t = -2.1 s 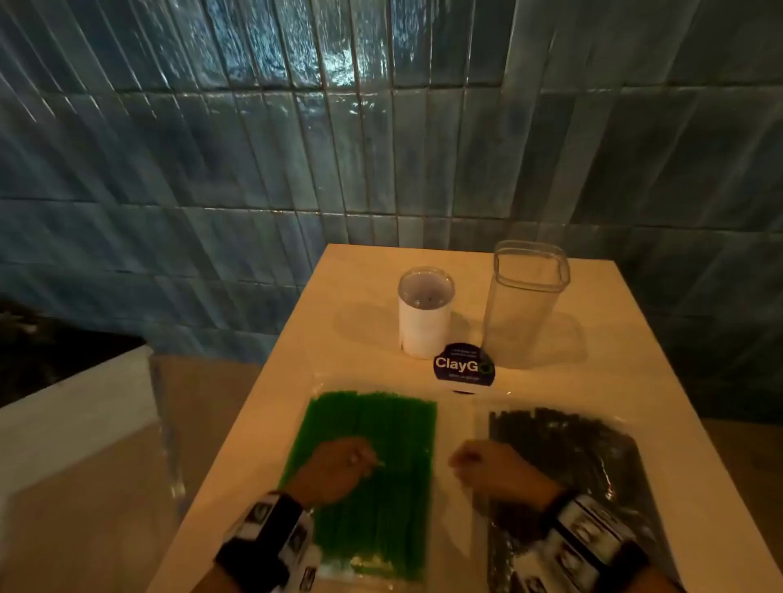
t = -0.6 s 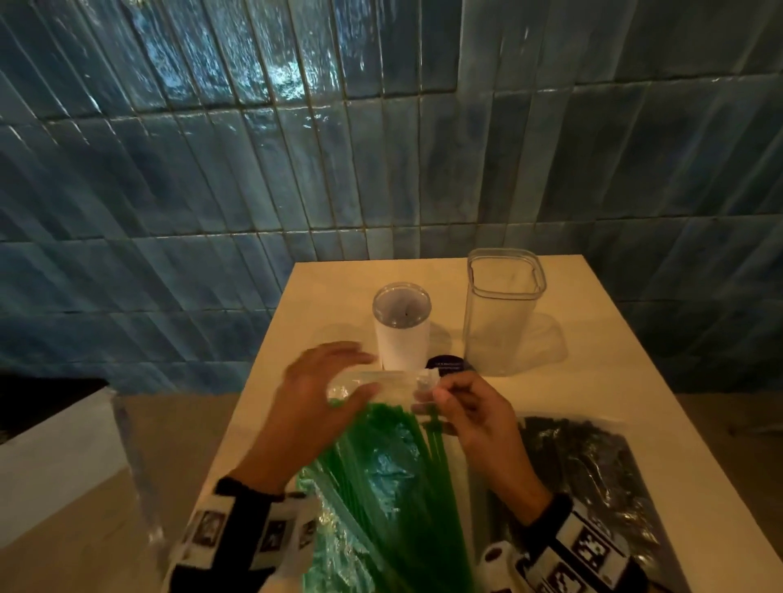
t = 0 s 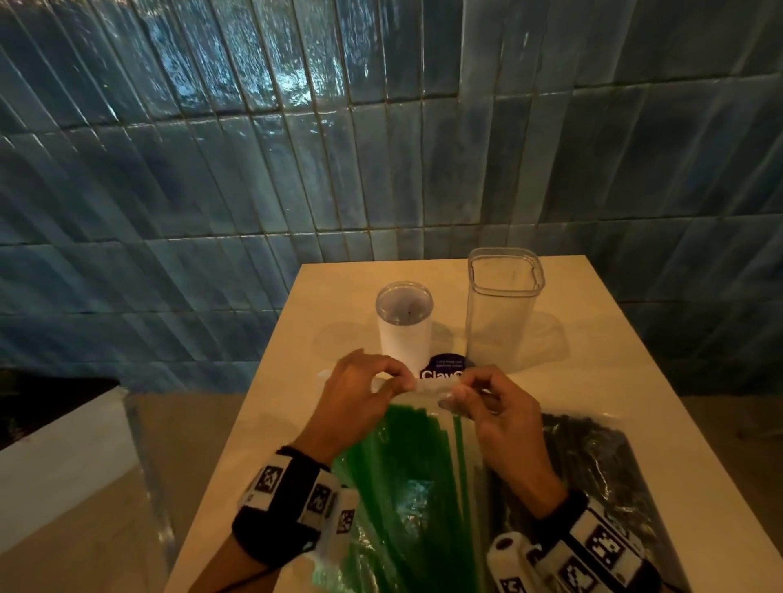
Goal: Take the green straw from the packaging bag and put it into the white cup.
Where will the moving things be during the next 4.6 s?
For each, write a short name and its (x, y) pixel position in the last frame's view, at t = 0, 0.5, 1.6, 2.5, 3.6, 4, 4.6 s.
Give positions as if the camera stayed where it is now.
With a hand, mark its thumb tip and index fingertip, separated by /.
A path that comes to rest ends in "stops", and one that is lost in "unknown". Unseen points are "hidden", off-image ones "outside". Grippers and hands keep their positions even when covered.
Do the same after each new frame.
clear bag of green straws: (404, 492) (383, 471) (357, 465) (356, 487) (367, 474) stops
left hand: (413, 379)/(416, 385) (265, 382)/(270, 393) (448, 456)/(393, 397) (395, 440)/(394, 445) (391, 436)/(394, 443) (379, 438)/(379, 429) (414, 421)/(385, 408)
right hand: (453, 388)/(453, 388) (475, 363)/(481, 366) (425, 425)/(407, 432) (415, 489)/(426, 453) (410, 472)/(405, 467) (413, 469)/(416, 463) (522, 350)/(523, 353)

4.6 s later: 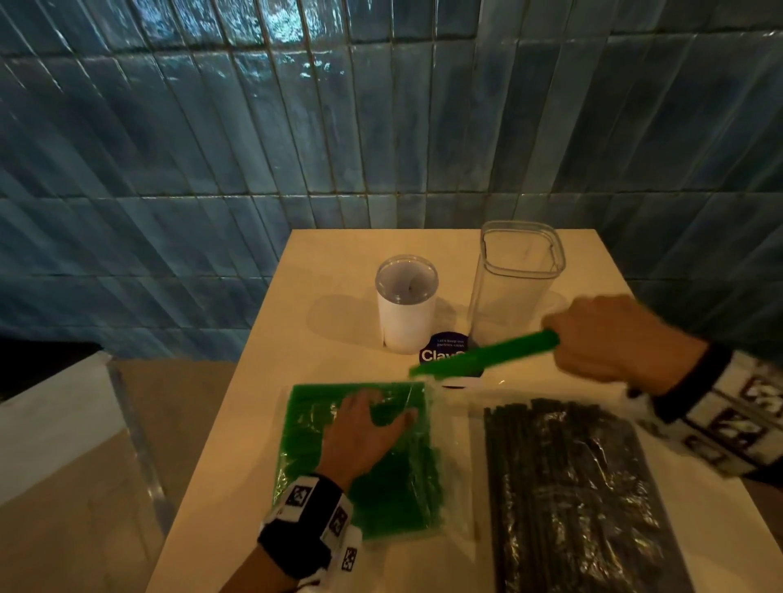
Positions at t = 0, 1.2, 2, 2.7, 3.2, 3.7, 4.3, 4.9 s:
bunch of green straws: (495, 353) (421, 294) (431, 281) stops
bunch of green straws: hidden hidden hidden hidden (436, 437) (524, 382) (475, 342) (476, 299)
left hand: (417, 409)/(385, 392) (436, 318)/(386, 267) (398, 434)/(400, 416) (399, 439)/(397, 404) (404, 447)/(405, 415) (477, 402)/(479, 406) (458, 376)/(448, 405) (396, 311)/(443, 319)
right hand: (544, 342)/(543, 342) (422, 274)/(419, 255) (412, 447)/(401, 434) (406, 456)/(405, 434) (471, 431)/(464, 417) (543, 393)/(536, 363) (457, 284)/(453, 292) (563, 157)/(509, 245)

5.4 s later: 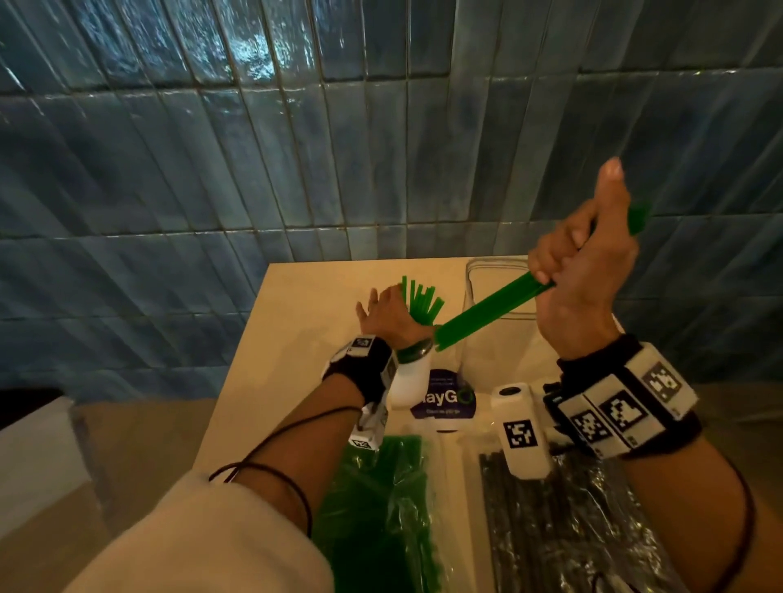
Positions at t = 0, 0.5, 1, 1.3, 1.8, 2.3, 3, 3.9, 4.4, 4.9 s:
clear bag of green straws: (371, 520) (371, 520) (371, 520) (371, 520) (346, 536) (344, 545) (337, 546) (354, 527) stops
bunch of green straws: (420, 308) (386, 326) hidden hidden hidden hidden hidden hidden hidden hidden
bunch of green straws: (529, 286) (443, 285) (387, 317) hidden hidden hidden hidden hidden hidden hidden
bunch of green straws: hidden hidden hidden hidden hidden hidden hidden (493, 431) (423, 446) (458, 333)
left hand: (439, 325)/(396, 282) (396, 278)/(405, 298) (411, 337)/(382, 310) (424, 397)/(362, 364) (404, 503)/(392, 449) (402, 509)/(390, 462) (405, 509)/(393, 467) (475, 487)/(405, 401) (409, 454)/(402, 486) (461, 406)/(441, 375)
right hand: (605, 171)/(579, 237) (464, 193)/(455, 236) (357, 288)/(381, 287) (422, 313)/(435, 281) (397, 511)/(387, 493) (391, 513)/(390, 503) (397, 516)/(396, 497) (540, 397)/(531, 394) (387, 401)/(410, 410) (441, 290)/(435, 332)

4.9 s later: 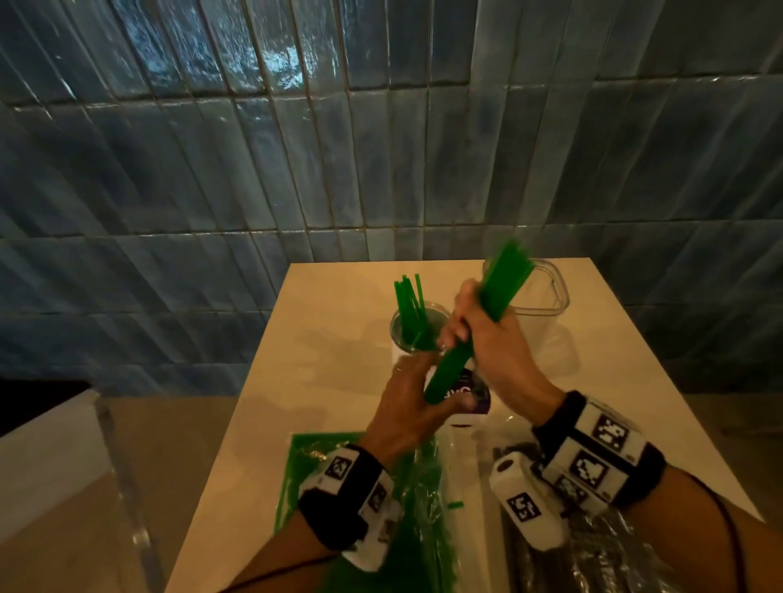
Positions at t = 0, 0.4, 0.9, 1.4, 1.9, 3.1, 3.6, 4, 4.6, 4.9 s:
clear bag of green straws: (373, 520) (373, 520) (373, 520) (373, 520) (373, 520) (373, 520) (357, 516) (354, 522) (359, 525) (374, 506)
bunch of green straws: (477, 323) (482, 241) (450, 266) (417, 297) hidden hidden hidden hidden hidden hidden
bunch of green straws: hidden hidden hidden hidden hidden hidden hidden hidden (517, 441) (479, 408)
left hand: (479, 393)/(458, 366) (444, 331)/(382, 286) (441, 316)/(416, 298) (442, 317)/(412, 296) (411, 309)/(405, 311) (414, 402)/(373, 375) (405, 472)/(405, 466) (408, 467)/(405, 469) (464, 493)/(405, 430) (460, 412)/(462, 429)
right hand: (462, 281)/(456, 320) (484, 196)/(468, 228) (443, 224)/(428, 246) (397, 252)/(402, 257) (387, 289)/(388, 243) (469, 407)/(459, 407) (405, 499)/(393, 477) (417, 491)/(411, 482) (549, 431)/(555, 426) (500, 412)/(479, 393)

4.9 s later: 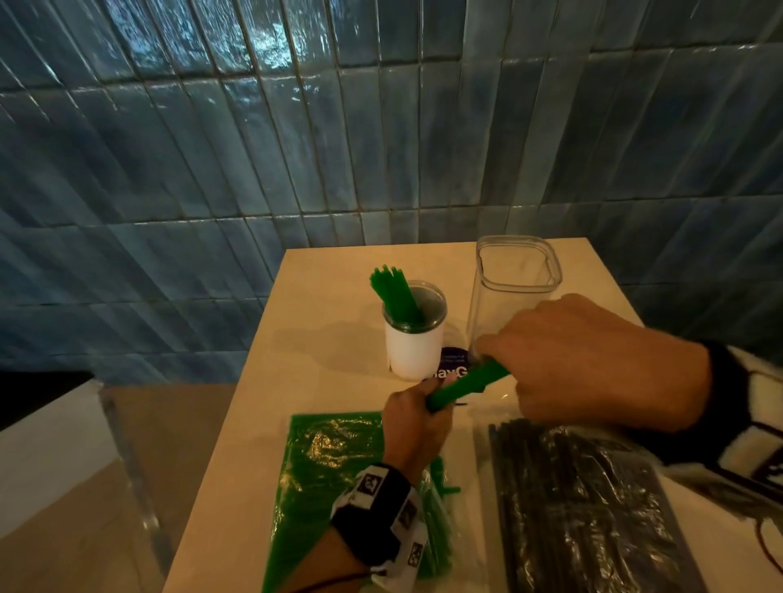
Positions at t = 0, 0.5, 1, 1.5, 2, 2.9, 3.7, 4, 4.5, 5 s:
clear bag of green straws: (355, 499) (355, 499) (355, 499) (355, 499) (355, 499) (354, 496) (357, 494) (364, 483) stops
bunch of green straws: (471, 383) (441, 233) (414, 259) hidden hidden hidden hidden hidden hidden hidden
bunch of green straws: hidden hidden hidden hidden hidden hidden (487, 436) (506, 384) (449, 341) (514, 220)
left hand: (453, 388)/(455, 405) (452, 291)/(440, 303) (435, 302)/(392, 290) (401, 292)/(385, 285) (415, 307)/(361, 273) (411, 452)/(405, 464) (442, 467)/(407, 412) (478, 405)/(472, 421) (444, 373)/(443, 401) (443, 346)/(363, 300)
right hand: (489, 384)/(469, 366) (414, 192)/(405, 206) (395, 238)/(385, 253) (369, 275)/(366, 245) (375, 284)/(377, 242) (405, 483)/(398, 473) (524, 416)/(533, 413) (528, 373)/(512, 355) (428, 303)/(452, 259) (518, 171)/(504, 188)

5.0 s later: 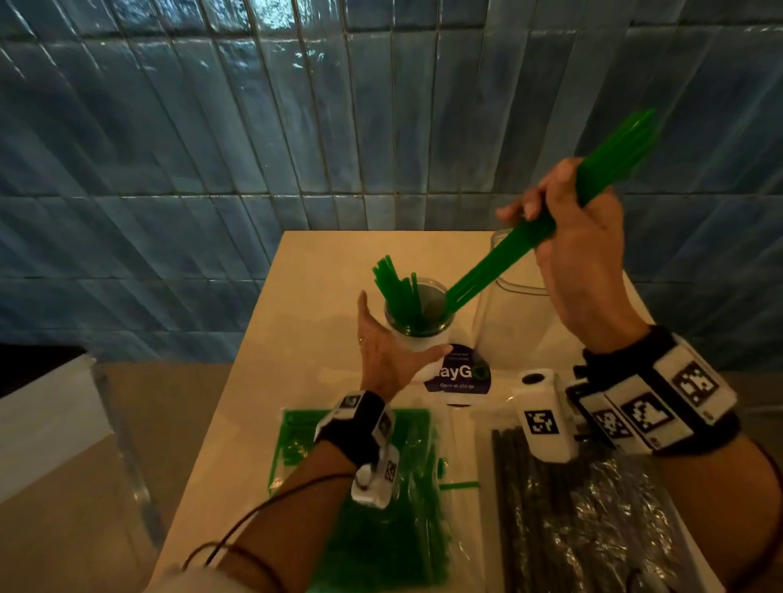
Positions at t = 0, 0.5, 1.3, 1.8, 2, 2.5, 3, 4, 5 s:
clear bag of green straws: (367, 504) (367, 504) (367, 504) (367, 504) (367, 504) (367, 504) (367, 504) (356, 512) (351, 515)
white cup: (420, 330) (422, 345) (420, 361) stops
bunch of green straws: (547, 220) (446, 281) (426, 302) hidden hidden hidden hidden hidden hidden
left hand: (450, 348)/(365, 294) (445, 365)/(396, 307) (454, 342)/(403, 278) (449, 330)/(409, 294) (420, 309)/(408, 298) (430, 324)/(410, 307) (447, 459)/(393, 426) (412, 462)/(405, 472) (480, 474)/(442, 405)
right hand: (556, 163)/(539, 183) (432, 247)/(416, 257) (411, 254)/(414, 250) (382, 291)/(407, 247) (387, 291)/(385, 276) (380, 304)/(383, 260) (479, 393)/(467, 382) (404, 488)/(403, 489) (538, 417)/(531, 404)

